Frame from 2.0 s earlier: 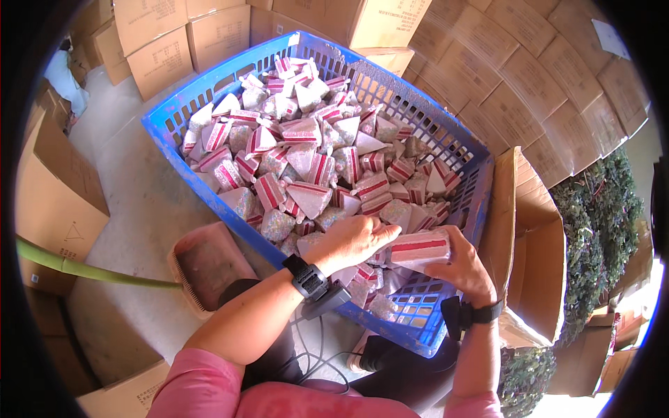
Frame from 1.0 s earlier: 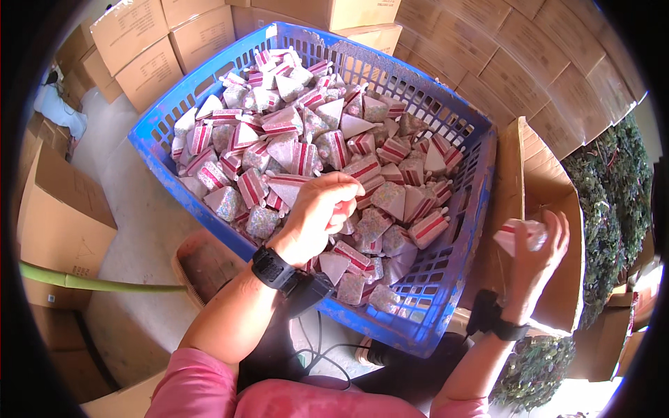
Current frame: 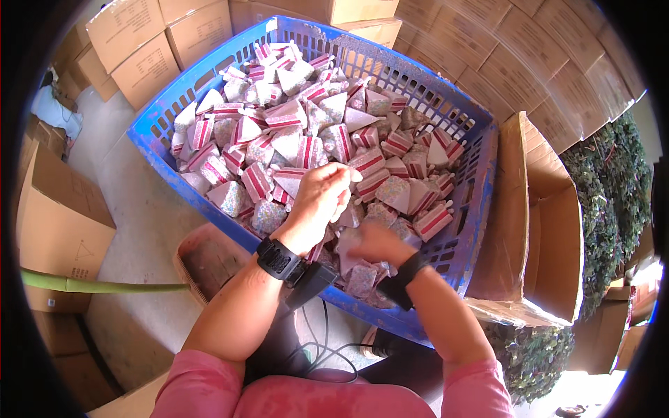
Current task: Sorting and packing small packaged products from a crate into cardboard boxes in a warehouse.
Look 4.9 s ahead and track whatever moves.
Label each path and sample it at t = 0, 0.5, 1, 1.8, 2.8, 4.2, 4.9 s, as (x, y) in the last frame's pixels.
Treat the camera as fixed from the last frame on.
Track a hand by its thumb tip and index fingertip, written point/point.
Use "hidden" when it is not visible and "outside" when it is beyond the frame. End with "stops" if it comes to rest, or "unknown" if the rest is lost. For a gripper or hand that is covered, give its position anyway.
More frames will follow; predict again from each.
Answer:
red-striped cake slice ornament: (349, 246) (444, 201) (426, 226) hidden hidden hidden hidden
red-striped cake slice ornament: hidden hidden hidden hidden hidden (421, 229) (421, 269)
left hand: (350, 173)/(357, 181) (388, 208)/(377, 221) (405, 208)/(400, 219) (362, 179)/(369, 194) (366, 192)/(374, 191) (405, 219)/(407, 214) (401, 193)/(388, 224)
right hand: (353, 252)/(361, 232) (456, 209)/(443, 188) (446, 209)/(427, 202) (414, 245)/(413, 238) (519, 198)/(517, 185) (427, 210)/(431, 199) (427, 252)/(427, 225)

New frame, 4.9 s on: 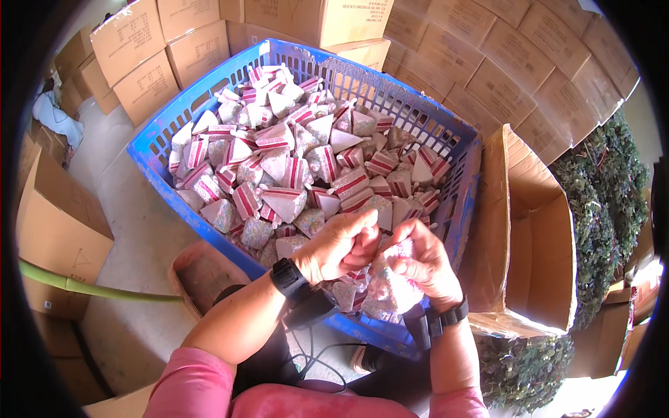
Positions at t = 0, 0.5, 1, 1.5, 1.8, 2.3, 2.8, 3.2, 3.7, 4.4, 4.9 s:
red-striped cake slice ornament: hidden (324, 270) (324, 270) (336, 269) (332, 268) (352, 252) (387, 237) (377, 244) (393, 249) (390, 243) (387, 237)
left hand: (372, 211)/(361, 240) (172, 196)/(180, 207) (191, 290)/(191, 291) (148, 240)/(162, 243) (192, 219)/(205, 223) (324, 212)/(322, 208) (361, 218)/(359, 238) (370, 221)/(358, 240) (307, 174)/(318, 183) (308, 182)/(308, 186) (353, 210)/(359, 230)
right hand: (396, 266)/(398, 241) (544, 230)/(558, 220) (380, 258)/(381, 248) (347, 304)/(347, 279) (331, 294)/(339, 276) (370, 243)/(370, 236) (400, 252)/(405, 223) (360, 259)/(374, 221) (400, 224)/(392, 220) (302, 232)/(322, 215) (406, 189)/(390, 188)

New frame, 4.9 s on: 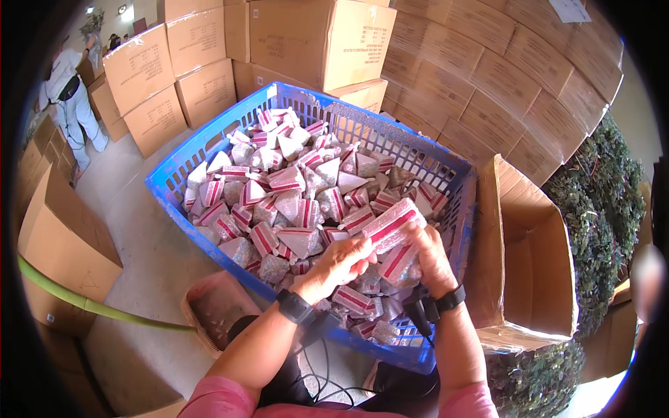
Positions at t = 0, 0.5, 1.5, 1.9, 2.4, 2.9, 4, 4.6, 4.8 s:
red-striped cake slice ornament: hidden hidden (370, 242) (403, 227) (401, 247) (412, 244) (422, 276) (407, 270) (464, 246)
red-striped cake slice ornament: hidden hidden hidden hidden hidden hidden (410, 232) (414, 222) (485, 201)
left hand: (368, 244)/(372, 261) (387, 254)/(388, 261) (356, 230)/(359, 235) (361, 236)/(361, 241) (378, 239)/(376, 255) (344, 221)/(353, 232) (381, 245)/(372, 240) (374, 223)/(384, 239) (367, 223)/(374, 235)
right hand: (414, 224)/(399, 223) (424, 225)/(394, 229) (367, 258)/(380, 229) (414, 209)/(410, 207) (423, 228)/(407, 222) (432, 228)/(409, 225) (433, 244)/(416, 224) (437, 237)/(415, 228) (498, 222)/(488, 210)

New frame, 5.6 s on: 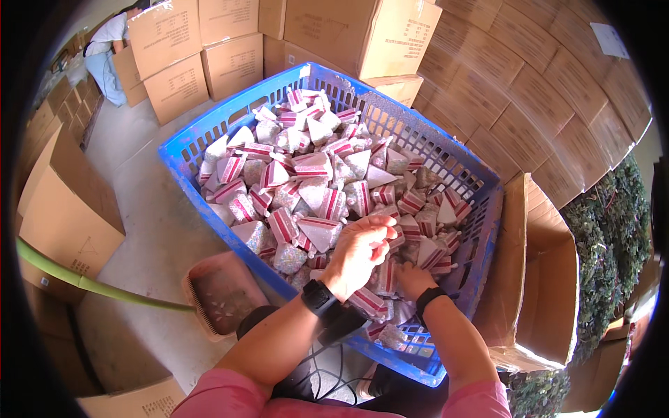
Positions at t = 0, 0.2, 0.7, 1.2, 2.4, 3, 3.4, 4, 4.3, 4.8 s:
red-striped cake slice ornament: hidden (413, 261) (445, 253) (457, 237) hidden hidden hidden hidden hidden hidden
red-striped cake slice ornament: (386, 277) (386, 277) hidden hidden (381, 269) (415, 269) (414, 263) hidden hidden hidden
red-striped cake slice ornament: hidden hidden hidden hidden hidden hidden hidden (428, 256) (431, 254) (434, 230)
left hand: (385, 229)/(390, 222) (377, 220)/(386, 221) (414, 255)/(411, 278) (403, 224)/(414, 241) (364, 211)/(374, 218) (408, 248)/(394, 252) (405, 233)/(397, 253) (384, 217)/(387, 229) (393, 220)/(399, 234) (414, 253)/(400, 253)
right hand: (404, 282)/(403, 269) (415, 266)/(419, 255) (470, 256)/(456, 234) (482, 238)/(454, 222) (370, 279)/(395, 260) (418, 286)/(426, 248) (403, 285)/(423, 242) (507, 241)/(528, 226) (432, 244)/(444, 233) (453, 220)/(439, 224)

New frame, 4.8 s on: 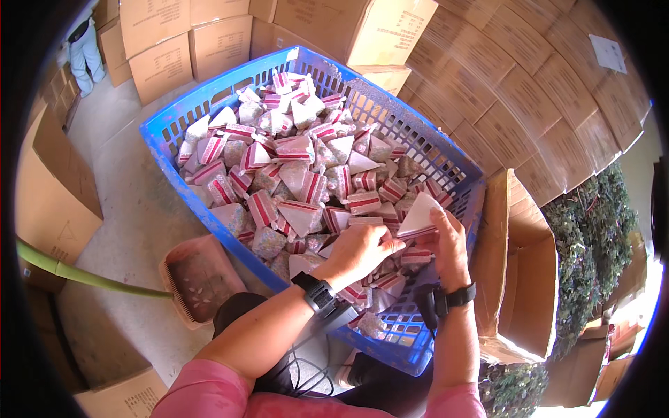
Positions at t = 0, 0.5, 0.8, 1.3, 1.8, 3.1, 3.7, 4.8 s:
red-striped cake slice ornament: (420, 218) (414, 234) (412, 235) (380, 267) hidden (439, 275) (435, 277) (522, 310)
red-striped cake slice ornament: (353, 294) (353, 294) (353, 294) (353, 294) hidden (444, 225) (424, 228) hidden
left hand: (398, 241)/(384, 240) (401, 264)/(388, 259) (405, 266)/(400, 266) (379, 208)/(387, 216) (382, 214)/(384, 227) (396, 238)/(391, 256) (386, 249)/(376, 261) (328, 191)/(336, 194)
right hand: (439, 210)/(424, 213) (428, 219)/(410, 219) (430, 222)/(413, 218) (373, 253)/(369, 249) (346, 289)/(351, 284) (463, 226)/(436, 216) (446, 233)/(421, 214) (550, 275)/(567, 276)

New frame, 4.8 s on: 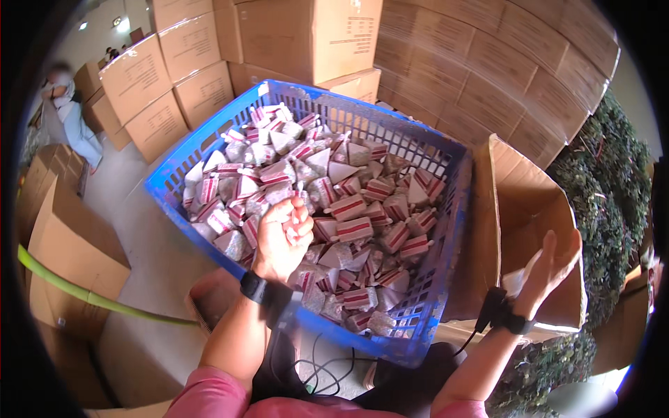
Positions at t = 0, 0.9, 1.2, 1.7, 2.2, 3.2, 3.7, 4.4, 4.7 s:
red-striped cake slice ornament: (337, 256) (305, 273) (310, 267) (354, 235) (390, 241) (336, 249) (314, 253) (337, 259) (445, 220)
red-striped cake slice ornament: (289, 232) (289, 232) (289, 232) (289, 232) (289, 232) (289, 232) (290, 213) (322, 206) (462, 158)
left hand: (289, 203)/(296, 204) (205, 307)/(210, 309) (194, 286)/(198, 285) (328, 236)/(342, 240) (372, 231)/(372, 257) (268, 188)/(274, 189) (263, 188)/(264, 188) (282, 184)/(285, 210) (275, 185)/(284, 200)
right hand: (553, 233)/(575, 229) (309, 282)/(322, 265) (320, 265)/(330, 257) (375, 254)/(377, 205) (413, 229)/(402, 218) (312, 233)/(321, 212) (296, 230)/(311, 205) (328, 236)/(342, 192) (468, 182)/(487, 157)

